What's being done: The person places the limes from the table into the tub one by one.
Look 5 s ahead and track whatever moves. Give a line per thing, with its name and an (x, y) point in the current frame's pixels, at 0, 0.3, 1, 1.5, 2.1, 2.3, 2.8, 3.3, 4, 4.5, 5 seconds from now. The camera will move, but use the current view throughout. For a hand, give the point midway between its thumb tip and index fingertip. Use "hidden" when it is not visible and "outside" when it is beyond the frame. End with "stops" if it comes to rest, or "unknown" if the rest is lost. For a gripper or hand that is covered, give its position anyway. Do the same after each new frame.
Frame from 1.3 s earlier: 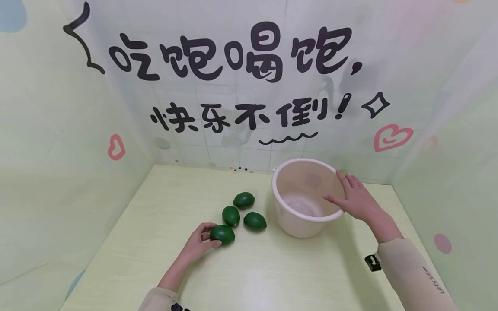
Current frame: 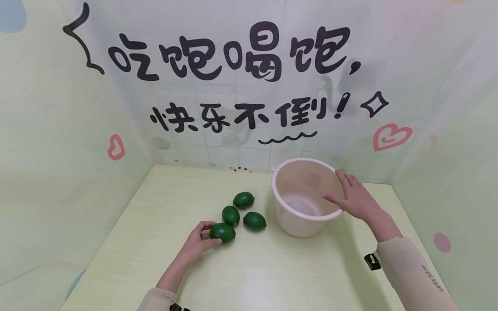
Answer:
green lime: (223, 233) (223, 231) (225, 230) (225, 231) (227, 230) (227, 230) (228, 229) (229, 228) (230, 225) (232, 222) (234, 219)
left hand: (212, 230) (212, 229) (214, 228) (214, 228) (216, 227) (216, 227) (217, 226) (218, 225) (220, 221) (221, 218) (223, 216)

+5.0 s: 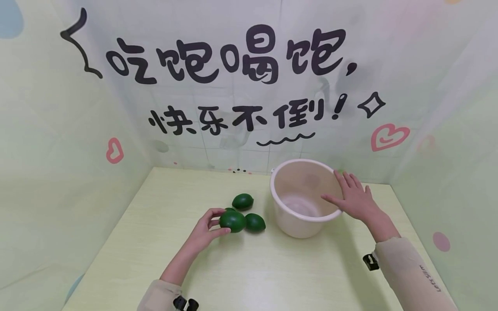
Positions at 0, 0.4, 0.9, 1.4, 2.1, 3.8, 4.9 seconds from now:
green lime: (233, 221) (234, 219) (235, 215) (238, 212) (239, 207) (247, 198) (254, 193)
left hand: (222, 218) (223, 216) (225, 213) (227, 209) (227, 205) (236, 197) (243, 191)

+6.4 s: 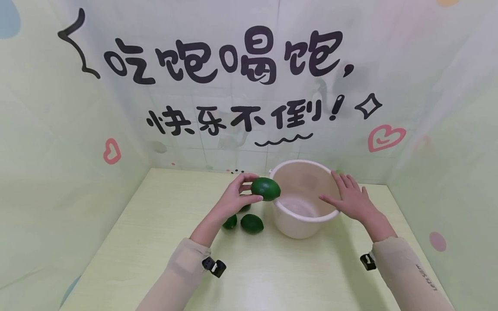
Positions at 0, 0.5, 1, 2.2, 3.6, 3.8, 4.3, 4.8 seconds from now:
green lime: (265, 188) (271, 187) (277, 185) (284, 183) (294, 181) (295, 182) (297, 197) (297, 197)

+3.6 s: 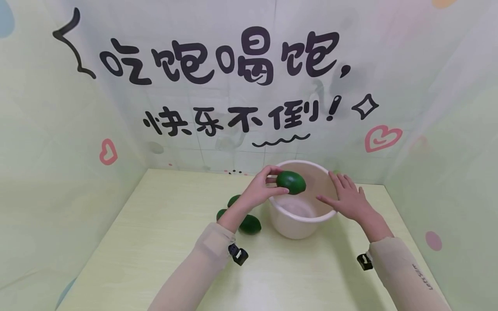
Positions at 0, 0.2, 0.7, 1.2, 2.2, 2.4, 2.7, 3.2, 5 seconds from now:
green lime: (291, 182) (292, 182) (294, 198) stops
left hand: (278, 180) (279, 180) (276, 179) (266, 177) (250, 180) (247, 181) (243, 183) (237, 188) (226, 199)

